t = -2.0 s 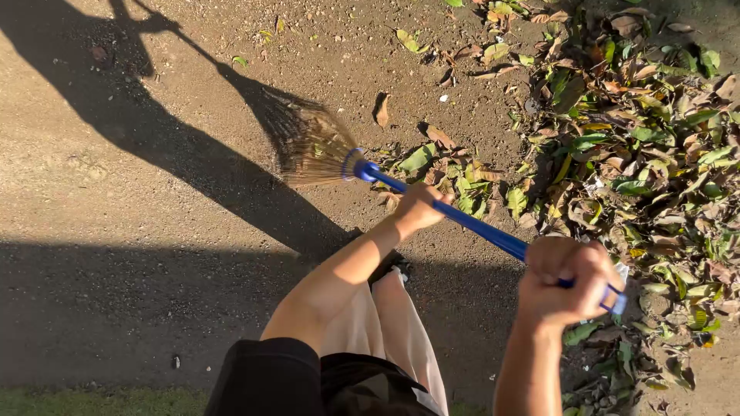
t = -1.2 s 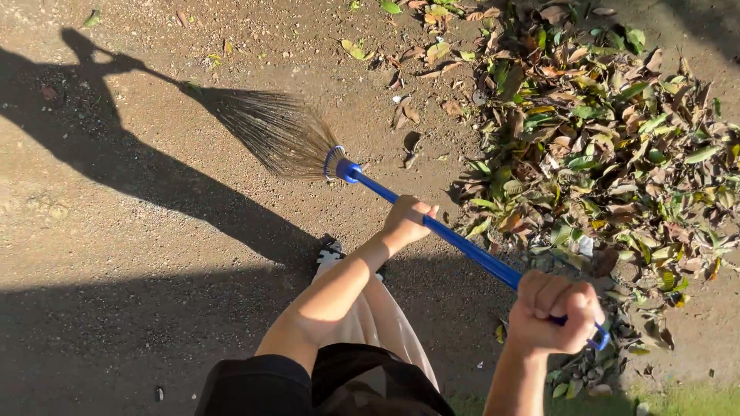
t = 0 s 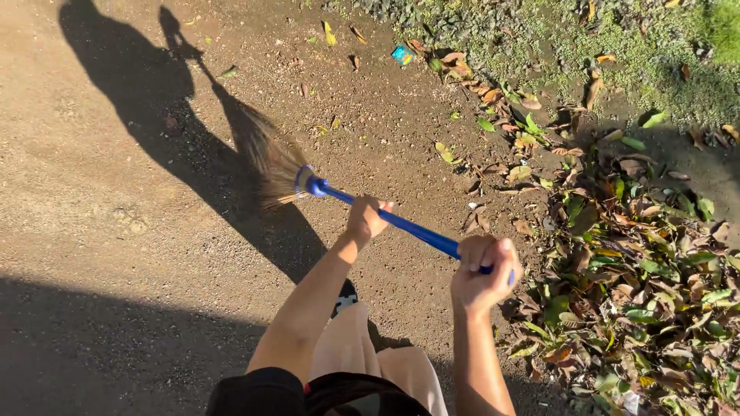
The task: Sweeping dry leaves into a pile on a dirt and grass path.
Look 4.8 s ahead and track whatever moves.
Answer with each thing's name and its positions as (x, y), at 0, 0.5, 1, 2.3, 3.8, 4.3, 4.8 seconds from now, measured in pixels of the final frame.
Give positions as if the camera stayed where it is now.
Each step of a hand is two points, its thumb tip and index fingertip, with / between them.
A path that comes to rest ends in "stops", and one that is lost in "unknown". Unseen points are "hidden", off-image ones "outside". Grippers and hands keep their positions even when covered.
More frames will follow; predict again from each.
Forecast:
blue-handled stick broom: (379, 214) (445, 161) (475, 112) outside (610, 41) (523, 9) (559, 8)
left hand: (390, 204)/(381, 220) (458, 170)/(454, 176) (492, 138)/(481, 145) (282, 31)/(282, 35) (612, 93)/(600, 92) (514, 54)/(513, 55) (557, 51)/(550, 51)
right hand: (508, 245)/(491, 266) (695, 240)/(640, 251) (655, 98)/(625, 120) outside outside outside/(612, 3) outside/(725, 26)

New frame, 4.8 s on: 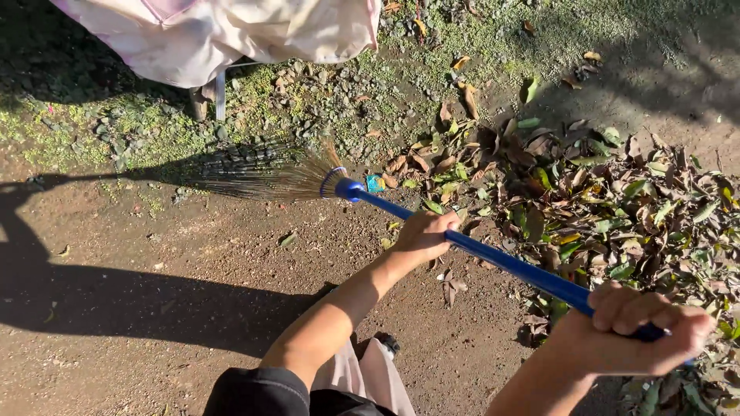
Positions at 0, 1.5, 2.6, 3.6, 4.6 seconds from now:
blue-handled stick broom: (442, 231) (464, 240) (603, 261) (616, 237) (553, 181)
left hand: (455, 226)/(449, 231) (472, 237)/(473, 240) (617, 257)/(604, 259) (655, 235)/(644, 232) (575, 179)/(565, 168)
right hand: (702, 328)/(649, 331) outside/(717, 298) outside outside outside

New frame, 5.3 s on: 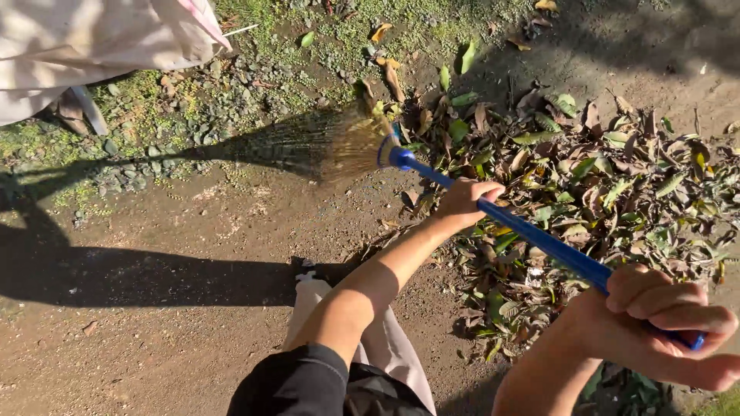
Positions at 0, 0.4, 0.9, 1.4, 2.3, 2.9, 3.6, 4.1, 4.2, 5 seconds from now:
blue-handled stick broom: (476, 202) (545, 173) (485, 132) (526, 32) outside outside outside outside outside outside
left hand: (496, 191)/(498, 192) (567, 170)/(553, 169) (488, 137)/(479, 148) (539, 61)/(534, 53) (614, 5)/outside outside outside outside outside outside
right hand: (737, 368)/(650, 317) outside (732, 221)/(651, 194) outside outside outside outside outside outside outside

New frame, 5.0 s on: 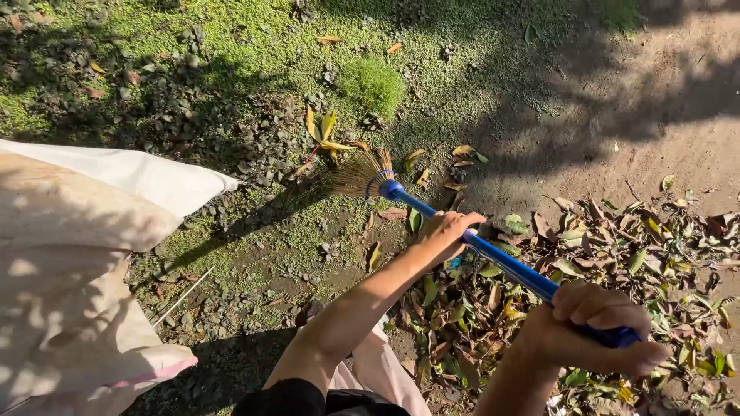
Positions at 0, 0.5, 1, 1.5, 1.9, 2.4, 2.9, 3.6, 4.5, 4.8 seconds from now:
blue-handled stick broom: (458, 232) (400, 192) (487, 208) (487, 212) (548, 203) (379, 122) (428, 67) (478, 2) outside outside
yellow leaf sprig with red stem: (323, 139) (323, 139) (352, 166) (461, 161) (567, 156) (557, 153) stops
left hand: (470, 231)/(480, 219) (399, 191)/(404, 183) (494, 205)/(497, 201) (496, 210)/(504, 201) (563, 202)/(579, 191) (397, 128)/(400, 127) (449, 87)/(460, 78) (487, 38)/(496, 29) outside outside
right hand: (663, 369)/(594, 326) (559, 250)/(515, 249) outside/(671, 299) (628, 277)/(602, 296) (738, 354)/(683, 336) (496, 127)/(477, 150) (498, 128)/(470, 146) outside outside outside

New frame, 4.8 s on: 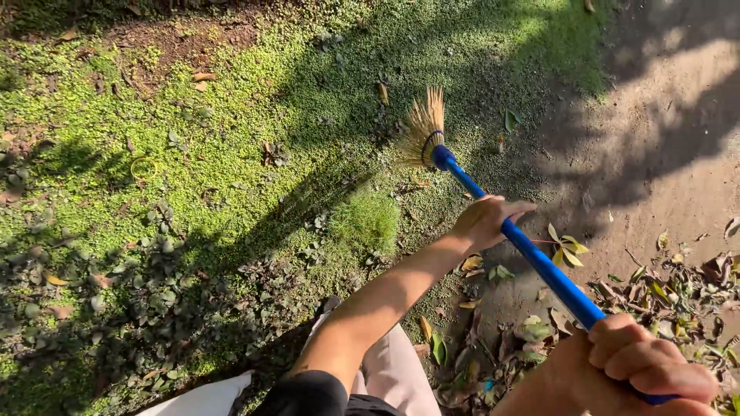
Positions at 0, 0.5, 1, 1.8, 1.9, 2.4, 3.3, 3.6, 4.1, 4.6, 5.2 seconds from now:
blue-handled stick broom: (501, 221) (381, 206) (353, 137) (227, 68) (226, 75) (297, 51) outside outside outside outside outside
left hand: (516, 219)/(527, 210) (393, 198)/(398, 190) (365, 137)/(367, 120) (265, 87)/(266, 85) (263, 97)/(266, 91) (324, 68)/(332, 58) outside outside outside outside (350, 23)/(360, 13)
right hand: (705, 414)/(643, 375) (531, 202)/(507, 224) (574, 143)/(521, 161) (348, 33)/(333, 63) (324, 46)/(316, 74) (439, 69)/(430, 78) outside outside outside outside outside

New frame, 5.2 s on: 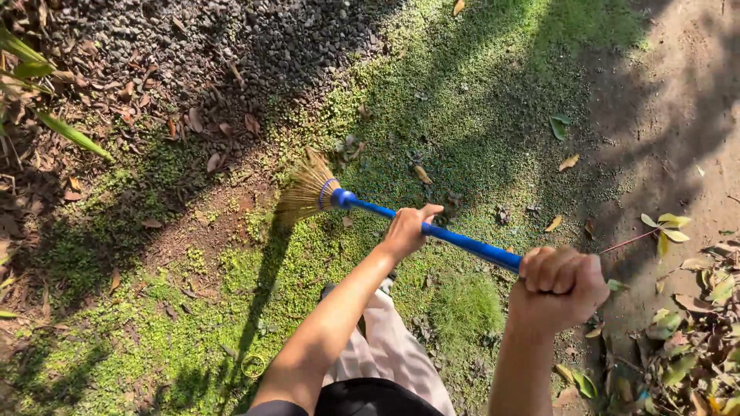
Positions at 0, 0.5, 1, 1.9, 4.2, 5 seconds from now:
blue-handled stick broom: (419, 225) (460, 186) (258, 155) (282, 122) (578, 213) (588, 97)
left hand: (437, 215)/(444, 202) (476, 183)/(494, 163) (283, 150)/(291, 148) (320, 124)/(318, 138) (598, 217)/(622, 203) (584, 129)/(619, 103)
right hand: (613, 258)/(577, 291) (695, 342)/(660, 337) (339, 153)/(337, 181) (348, 154)/(335, 185) outside outside

